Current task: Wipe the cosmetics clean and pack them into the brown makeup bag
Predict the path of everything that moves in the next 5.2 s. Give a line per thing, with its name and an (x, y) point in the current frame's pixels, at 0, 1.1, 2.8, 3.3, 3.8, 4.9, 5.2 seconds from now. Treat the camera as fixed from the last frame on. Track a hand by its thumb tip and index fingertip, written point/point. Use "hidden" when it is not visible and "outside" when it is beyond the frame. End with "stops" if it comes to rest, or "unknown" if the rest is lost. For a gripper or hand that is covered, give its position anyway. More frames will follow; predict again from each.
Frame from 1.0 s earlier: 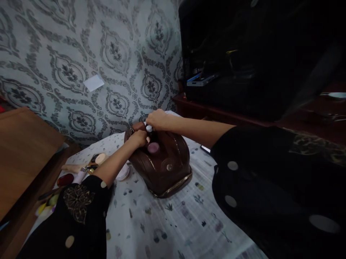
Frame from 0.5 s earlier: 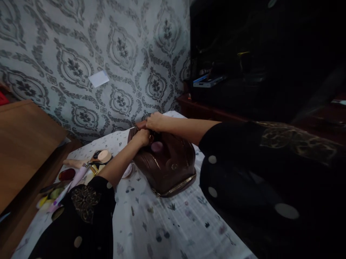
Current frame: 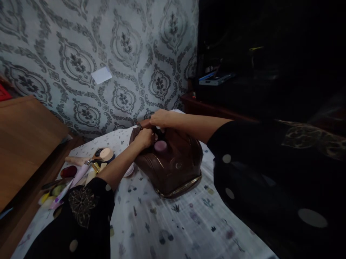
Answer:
black bottle with silver cap: hidden hidden (107, 187) (107, 187) (107, 187) (115, 190) (116, 190)
left hand: (154, 141)/(154, 138) (161, 148)/(161, 144) unknown
right hand: (162, 129)/(153, 127) (161, 130)/(158, 124) (133, 203)/(127, 197) (120, 193)/(118, 187) (119, 195)/(117, 189) (110, 194)/(114, 184) (114, 187)/(116, 184)

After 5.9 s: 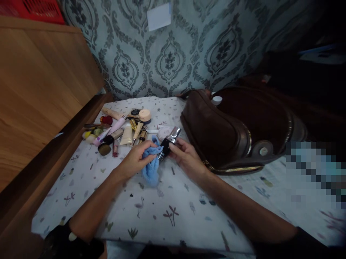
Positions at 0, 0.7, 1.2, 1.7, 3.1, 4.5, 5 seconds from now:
black bottle with silver cap: (167, 145) (154, 147) (155, 148) (155, 150) (160, 146) (172, 142) (159, 155)
blue cleaning cloth: (152, 162) (137, 152) (159, 152) (143, 142) (142, 148) (146, 162) (143, 172)
left hand: (156, 154)/(157, 150) (142, 141)/(143, 136) (157, 153)/(162, 144) (143, 142)/(145, 134) (144, 140)/(147, 135) (154, 150)/(145, 153) (157, 159)/(163, 145)
right hand: (169, 144)/(166, 139) (166, 146)/(168, 147) (162, 150)/(167, 151) (162, 153)/(165, 146) (170, 140)/(174, 149) (168, 147)/(164, 140) (160, 158)/(158, 162)

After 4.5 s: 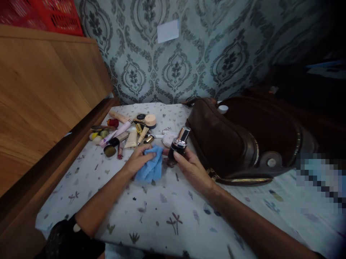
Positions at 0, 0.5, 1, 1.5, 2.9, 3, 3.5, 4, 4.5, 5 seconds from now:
black bottle with silver cap: (178, 147) (164, 160) (165, 159) (161, 157) (163, 153) (165, 154) (166, 160) (162, 165) (163, 159) (170, 155)
blue cleaning cloth: (151, 165) (150, 174) (150, 174) (149, 173) (157, 167) (159, 168) (161, 172) (154, 168) (155, 168) (158, 165)
left hand: (159, 154)/(150, 157) (163, 164)/(168, 150) (164, 163)/(164, 151) (159, 160)/(162, 150) (157, 146)/(158, 143) (162, 149)/(165, 144) (165, 153)/(171, 151) (154, 146)/(156, 159) (153, 145)/(157, 156) (168, 161)/(168, 152)
right hand: (173, 152)/(169, 145) (165, 163)/(163, 167) (160, 170)/(164, 156) (165, 163)/(164, 167) (164, 162)/(165, 156) (160, 165)/(169, 158) (173, 152)/(173, 146) (167, 160)/(178, 163) (163, 165)/(163, 155) (173, 152)/(172, 148)

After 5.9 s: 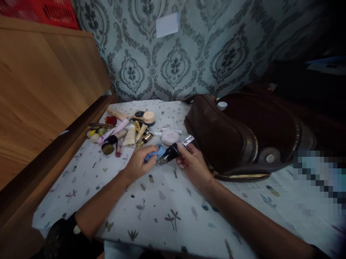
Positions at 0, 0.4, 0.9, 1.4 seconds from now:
black bottle with silver cap: (174, 151) (173, 148) (174, 157) (182, 149)
blue cleaning cloth: (156, 153) (155, 156) (156, 153) (157, 161)
left hand: (158, 155)/(159, 158) (165, 160)/(165, 146) (155, 145)/(159, 145) (159, 155)/(165, 157)
right hand: (177, 142)/(178, 145) (179, 143)/(177, 144) (177, 145)/(175, 152) (187, 138)/(185, 146)

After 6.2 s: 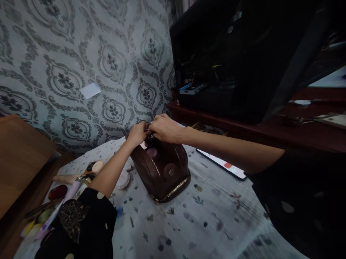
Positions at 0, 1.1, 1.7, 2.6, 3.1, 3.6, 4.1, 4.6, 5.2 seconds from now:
left hand: (148, 132)/(147, 129) (150, 136)/(149, 130) (149, 134)/(147, 133) (135, 133)/(137, 129) (121, 167)/(121, 163) (126, 176)/(125, 168) (127, 183)/(124, 169) (126, 184)/(122, 169) (127, 184)/(119, 169)
right hand: (154, 133)/(153, 134) (156, 144)/(155, 146) (158, 140)/(157, 141) (156, 139)/(155, 140) (156, 138)/(156, 138) (154, 139)/(155, 141) (148, 137)/(151, 141) (117, 218)/(114, 221) (126, 196)/(125, 180)

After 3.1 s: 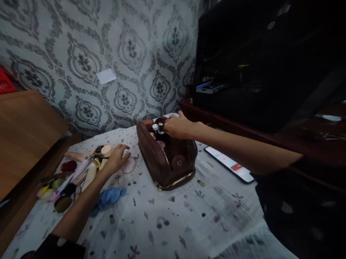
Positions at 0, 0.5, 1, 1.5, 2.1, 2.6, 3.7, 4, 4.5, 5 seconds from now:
blue cleaning cloth: (110, 199) (110, 199) (110, 199) (110, 199) (110, 199) (110, 199) (114, 176) (110, 181) (106, 184) (106, 184)
round pale pink compact: (129, 165) (130, 163) (130, 164) (129, 164) (129, 166) (131, 170) (126, 176) (126, 171) stops
left hand: (129, 153)/(130, 150) (133, 162)/(132, 155) (133, 168)/(132, 155) (132, 169)/(130, 155) (133, 168)/(127, 154) (135, 176)/(135, 159) (116, 182)/(119, 176) (117, 180)/(115, 182) (99, 153)/(97, 148) (105, 153)/(100, 146)
right hand: (168, 131)/(167, 131) (167, 131)/(167, 133) (163, 128)/(165, 132) (125, 194)/(122, 196) (133, 179)/(132, 165) (133, 174)/(133, 163) (130, 181)/(129, 169) (132, 175)/(127, 166) (127, 185)/(121, 187) (127, 190)/(120, 186)

